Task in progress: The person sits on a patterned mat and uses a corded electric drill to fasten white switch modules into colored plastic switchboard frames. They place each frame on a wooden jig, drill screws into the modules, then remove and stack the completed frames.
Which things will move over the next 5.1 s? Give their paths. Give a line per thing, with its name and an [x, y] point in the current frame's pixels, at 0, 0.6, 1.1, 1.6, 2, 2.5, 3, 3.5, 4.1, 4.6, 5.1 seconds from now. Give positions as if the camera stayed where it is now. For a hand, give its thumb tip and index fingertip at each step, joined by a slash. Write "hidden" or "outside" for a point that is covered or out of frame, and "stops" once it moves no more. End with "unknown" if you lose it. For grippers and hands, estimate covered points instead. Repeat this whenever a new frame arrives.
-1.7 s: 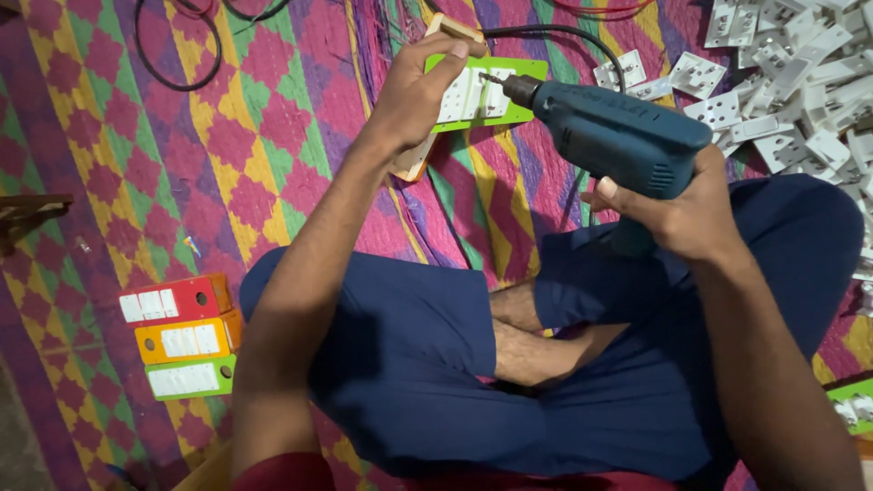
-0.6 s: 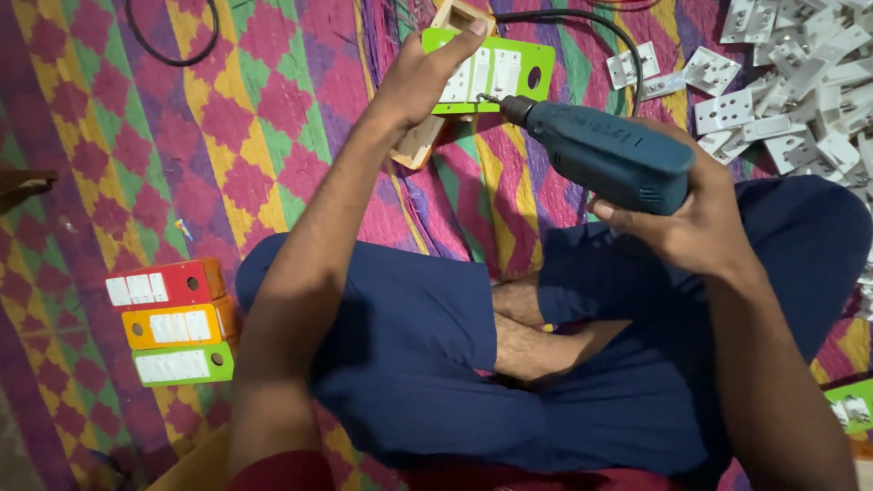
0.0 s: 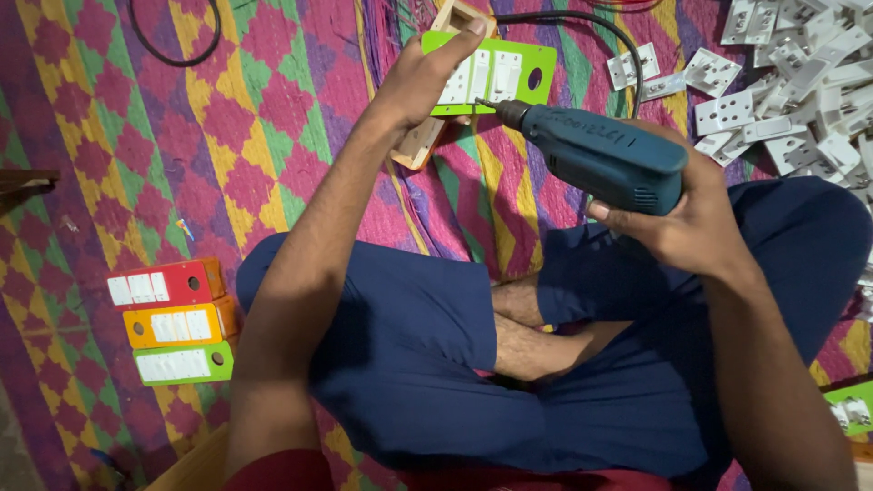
teal corded electric drill: [604, 157] [590, 161] [662, 123] [658, 118] [647, 121] [651, 122] [663, 116] [656, 136] [642, 141] [633, 140] [680, 127]
green switchboard plate with white modules: [486, 74] [488, 73] [496, 69] [493, 71] [493, 71] [493, 72] [499, 75] [500, 71] [500, 69] [494, 67] [505, 75]
left hand: [478, 31]/[486, 60] [462, 18]/[487, 61] [463, 12]/[513, 31] [453, 27]/[499, 40] [453, 28]/[499, 41] [458, 31]/[500, 45] [462, 33]/[502, 50] [472, 23]/[512, 40] [467, 22]/[504, 35] [459, 23]/[497, 44] [462, 27]/[530, 32]
right hand: [591, 215]/[607, 138] [578, 217]/[598, 142] [631, 175]/[650, 118] [628, 164]/[646, 115] [621, 167]/[636, 116] [621, 168]/[634, 121] [634, 159]/[646, 113] [638, 183]/[651, 129] [623, 185]/[632, 138] [608, 184]/[612, 140] [664, 172]/[667, 126]

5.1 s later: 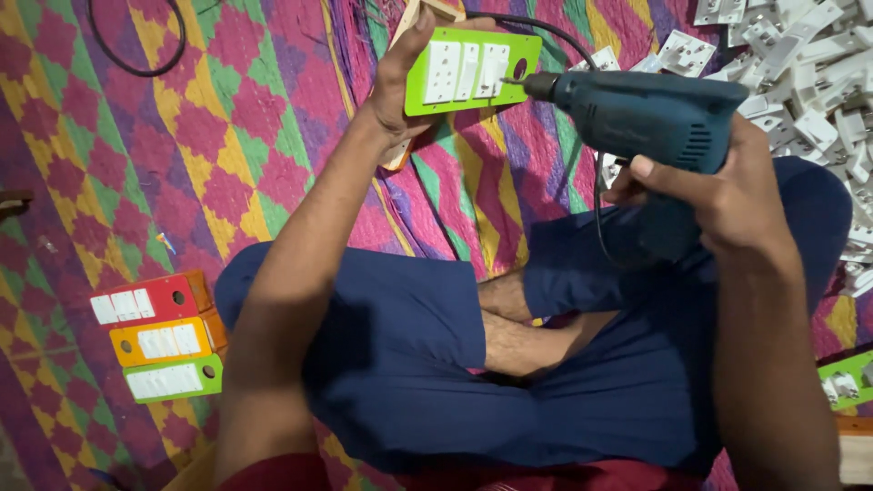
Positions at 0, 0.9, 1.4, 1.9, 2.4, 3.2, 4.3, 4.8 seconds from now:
teal corded electric drill: [651, 117] [650, 103] [647, 98] [663, 114] [641, 117] [621, 126] [613, 130] [614, 131]
left hand: [422, 24]/[496, 25] [424, 23]/[474, 40] [435, 19]/[466, 43] [421, 29]/[471, 42] [418, 26]/[480, 49] outside/[465, 23] [397, 2]/[467, 33] outside/[467, 25]
right hand: [636, 164]/[638, 116] [630, 141]/[626, 115] [630, 146]/[622, 119] [647, 156]/[644, 124] [629, 162]/[623, 132] [612, 173]/[621, 132] [603, 180]/[608, 143] [603, 179]/[610, 144]

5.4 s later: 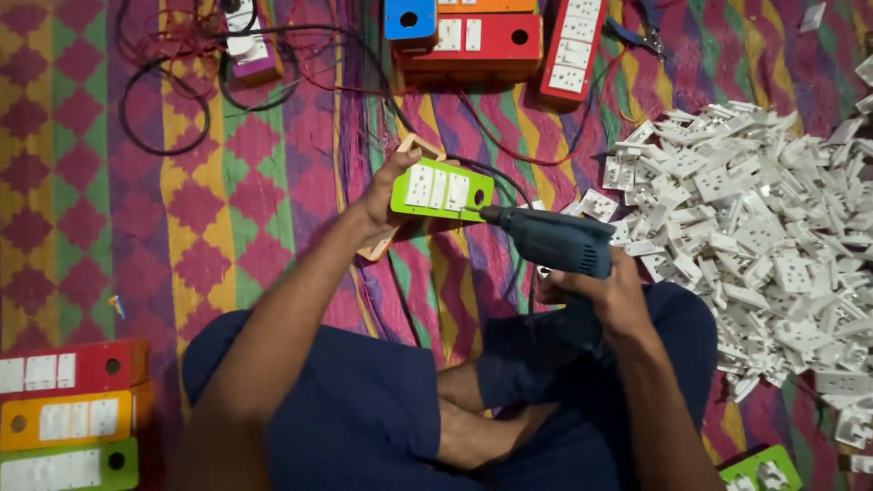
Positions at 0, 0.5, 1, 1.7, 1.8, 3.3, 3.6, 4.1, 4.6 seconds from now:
teal corded electric drill: [561, 243] [558, 231] [562, 229] [532, 227] [533, 225] [562, 221] stops
green switchboard plate with white modules: [442, 190] [445, 192] [447, 188] [423, 162] [436, 167] [521, 225] [528, 230] [523, 238] [525, 240]
left hand: [414, 150]/[453, 168] [421, 158]/[458, 173] [437, 154]/[440, 178] [365, 109]/[403, 134] [376, 116]/[418, 138] [484, 220]/[506, 220] [490, 221]/[510, 224] [495, 221]/[507, 232] [495, 222]/[510, 233]
right hand: [557, 277]/[557, 260] [553, 264]/[552, 248] [561, 259]/[557, 241] [535, 247]/[543, 244] [538, 250]/[548, 259] [518, 238]/[521, 240] [528, 239]/[533, 250] [518, 252]/[531, 262] [523, 250]/[533, 247]

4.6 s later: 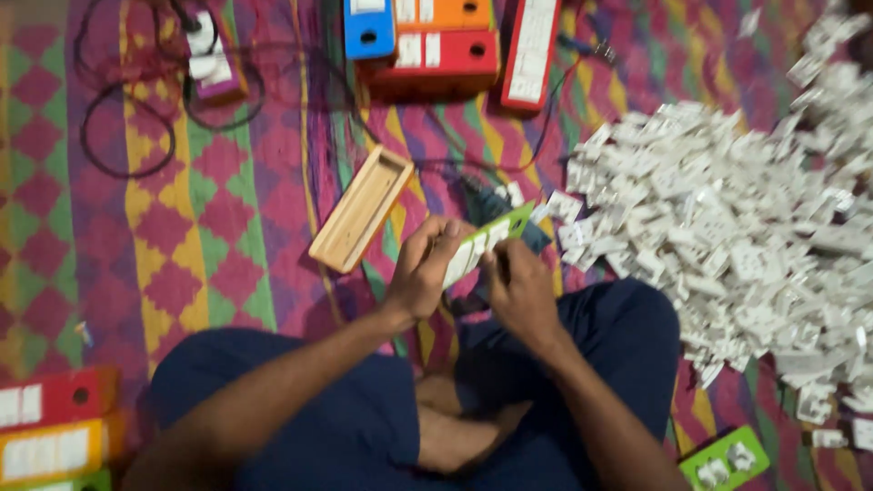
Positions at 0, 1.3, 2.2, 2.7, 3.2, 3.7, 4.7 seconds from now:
green switchboard plate with white modules: [486, 244] [477, 239] [486, 238] [481, 218] [485, 228] [491, 229] [339, 153]
left hand: [454, 229]/[472, 239] [433, 211]/[463, 229] [428, 212]/[470, 233] [445, 224]/[461, 229] [375, 185]/[425, 208] [426, 191]/[432, 220] [365, 211]/[315, 180]
right hand: [486, 254]/[495, 251] [484, 245]/[494, 247] [455, 276]/[479, 267] [444, 290]/[459, 256] [563, 219]/[559, 210] [574, 222]/[559, 219] [531, 226]/[521, 230]

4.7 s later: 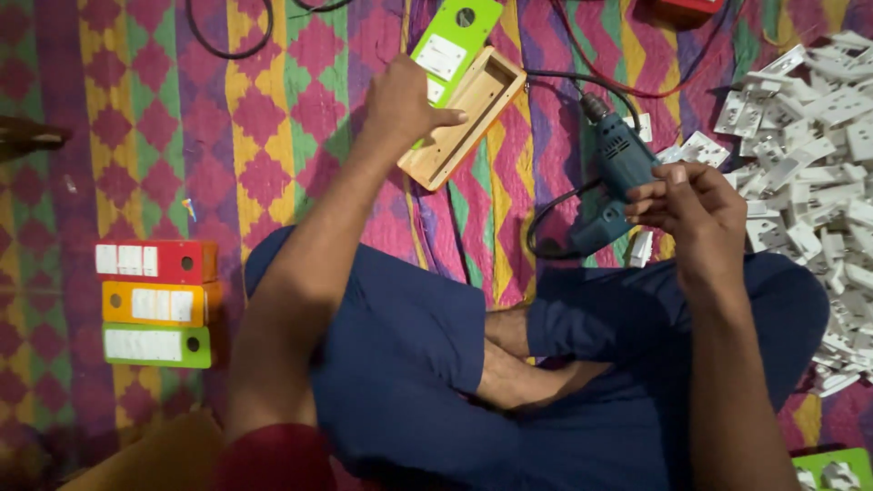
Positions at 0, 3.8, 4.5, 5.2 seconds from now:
green switchboard plate with white modules: [447, 48] [38, 285] hidden hidden
wooden switchboard box: [464, 119] [81, 284] hidden hidden
left hand: [465, 123]/[415, 79] [112, 213]/[35, 205] outside outside

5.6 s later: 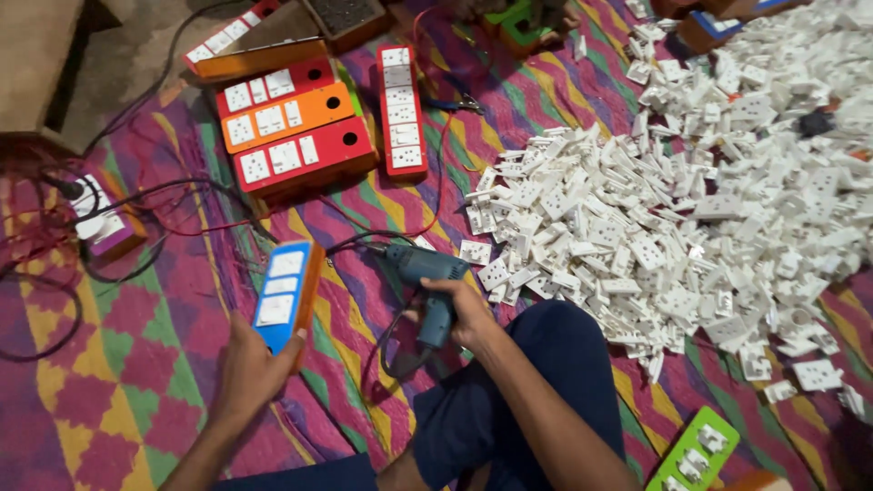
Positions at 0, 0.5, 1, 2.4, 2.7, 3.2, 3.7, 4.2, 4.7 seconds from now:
teal corded electric drill: [430, 269] [455, 249] [461, 251] [418, 328] [411, 331] [414, 327] [412, 330] [407, 352] [404, 358]
blue switchboard plate with white modules: [281, 296] [330, 289] [309, 290] [312, 324] stops
wooden switchboard box: [308, 300] [318, 287] [328, 274] stops
left hand: [302, 328]/[249, 315] [331, 342]/[280, 279] [309, 340]/[268, 311] [281, 302]/[298, 304] [280, 303]/[300, 299] [278, 308]/[306, 299] [283, 302]/[314, 293] [265, 298]/[299, 338] [254, 303]/[309, 305]
right hand: [424, 282]/[423, 281] [447, 277]/[449, 258] [458, 284]/[459, 256] [415, 372]/[407, 332] [405, 372]/[401, 339] [407, 359]/[406, 337] [403, 368]/[401, 340] [403, 388]/[399, 356] [398, 394]/[402, 352]

